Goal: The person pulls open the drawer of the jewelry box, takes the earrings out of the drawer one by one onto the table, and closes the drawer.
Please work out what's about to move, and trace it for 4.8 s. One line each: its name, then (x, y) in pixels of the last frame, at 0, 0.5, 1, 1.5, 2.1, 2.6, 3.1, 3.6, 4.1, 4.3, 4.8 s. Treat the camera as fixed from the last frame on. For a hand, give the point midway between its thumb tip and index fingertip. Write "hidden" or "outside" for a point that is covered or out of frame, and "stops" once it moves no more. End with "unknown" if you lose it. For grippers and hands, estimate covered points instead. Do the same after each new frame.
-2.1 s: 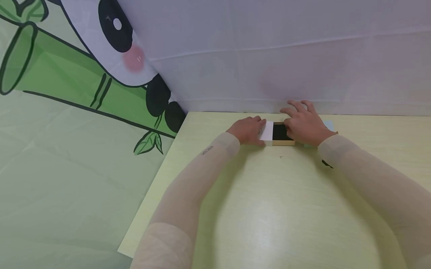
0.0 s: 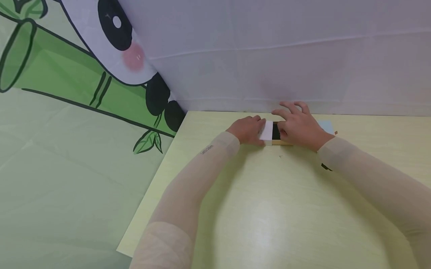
right hand: (278, 131) (279, 132) (280, 134) (280, 137) (279, 141) (279, 143) (275, 147) (279, 153) (278, 157) stops

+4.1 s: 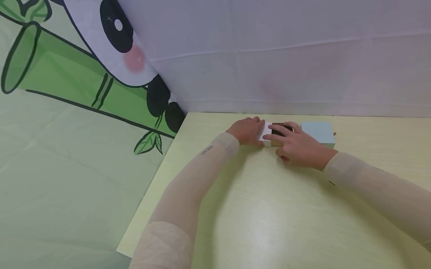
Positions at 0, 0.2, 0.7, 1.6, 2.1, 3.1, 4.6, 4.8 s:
right hand: (277, 156) (277, 158) (278, 157) (279, 154) (278, 149) (288, 128) (293, 130) (291, 132)

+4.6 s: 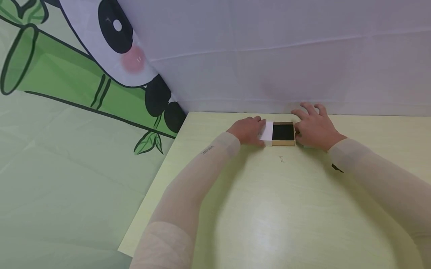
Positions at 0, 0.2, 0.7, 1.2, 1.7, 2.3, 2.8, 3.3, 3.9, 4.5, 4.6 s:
right hand: (292, 135) (291, 136) (290, 137) (289, 137) (288, 136) (287, 135) (286, 134) (283, 134) (281, 135) stops

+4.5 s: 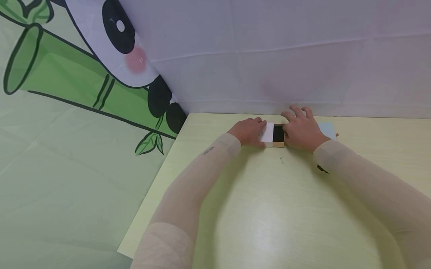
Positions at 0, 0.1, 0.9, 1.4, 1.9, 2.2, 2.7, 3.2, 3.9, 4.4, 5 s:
left hand: (259, 135) (259, 135) (259, 135) (259, 134) (259, 135) (259, 135) (259, 134) (260, 133) (260, 133) (265, 124) (289, 117)
right hand: (281, 134) (281, 134) (279, 132) (277, 132) (275, 133) (274, 133) (273, 133) (270, 132) (270, 131) (276, 127) (307, 115)

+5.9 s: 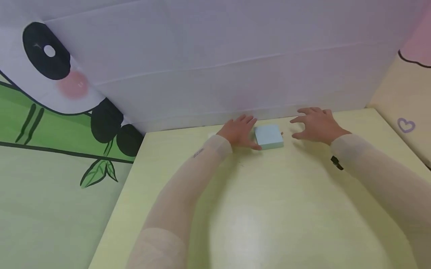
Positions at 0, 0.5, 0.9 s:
left hand: (253, 133) (258, 135) (257, 141)
right hand: (285, 130) (277, 131) (275, 137)

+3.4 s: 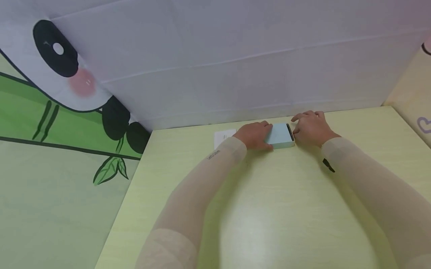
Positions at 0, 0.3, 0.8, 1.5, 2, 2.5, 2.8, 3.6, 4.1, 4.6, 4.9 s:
tan drawer of the light blue jewelry box: (291, 134) (292, 138) (291, 135) (291, 128) (293, 128) (294, 127) stops
right hand: (287, 134) (288, 138) (289, 135) (290, 129) (293, 129) (295, 129) (296, 128) (299, 129) stops

